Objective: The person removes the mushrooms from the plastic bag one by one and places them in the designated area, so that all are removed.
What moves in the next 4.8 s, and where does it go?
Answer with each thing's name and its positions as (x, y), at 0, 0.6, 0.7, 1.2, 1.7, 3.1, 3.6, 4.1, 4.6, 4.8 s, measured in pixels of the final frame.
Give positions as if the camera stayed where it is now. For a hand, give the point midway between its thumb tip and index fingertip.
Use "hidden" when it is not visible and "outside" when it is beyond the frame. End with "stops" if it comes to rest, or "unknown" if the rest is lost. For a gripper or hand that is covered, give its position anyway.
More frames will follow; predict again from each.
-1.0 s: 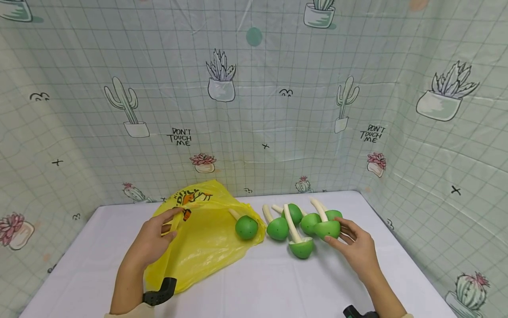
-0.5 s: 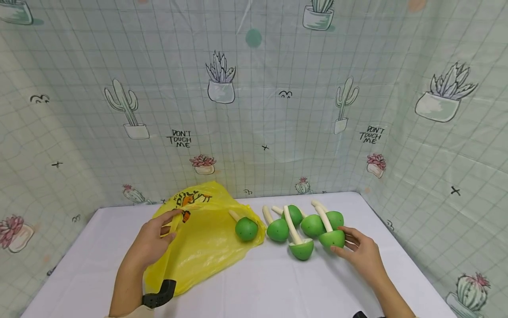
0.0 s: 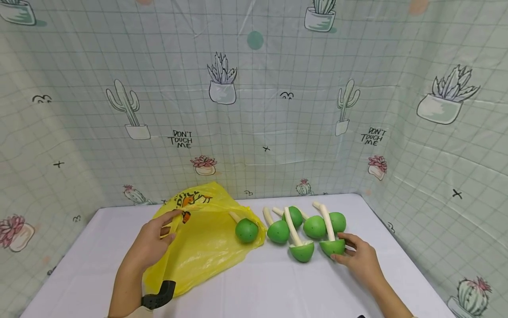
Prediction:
green-capped toy mushroom with white stem: (245, 228) (245, 228) (245, 228) (245, 228) (245, 228) (243, 227) (236, 232) stops
right hand: (335, 244) (336, 243) (337, 243) (337, 233) (303, 221) (242, 226) (238, 229) (239, 231) stops

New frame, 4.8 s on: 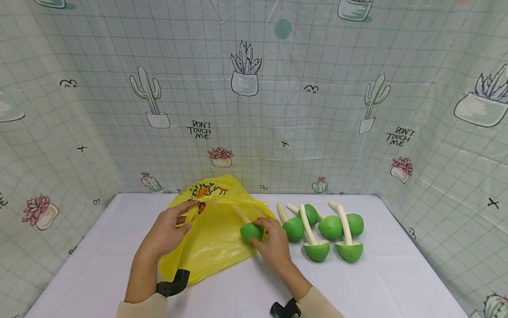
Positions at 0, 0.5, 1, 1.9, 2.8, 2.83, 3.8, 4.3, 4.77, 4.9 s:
green-capped toy mushroom with white stem: (250, 229) (248, 228) (246, 230) (266, 237) (321, 240) (323, 240) (346, 252) (344, 254) stops
right hand: (254, 229) (254, 229) (253, 230) (277, 237) (330, 241) (332, 241) (354, 254) (352, 258) (350, 262) (349, 262)

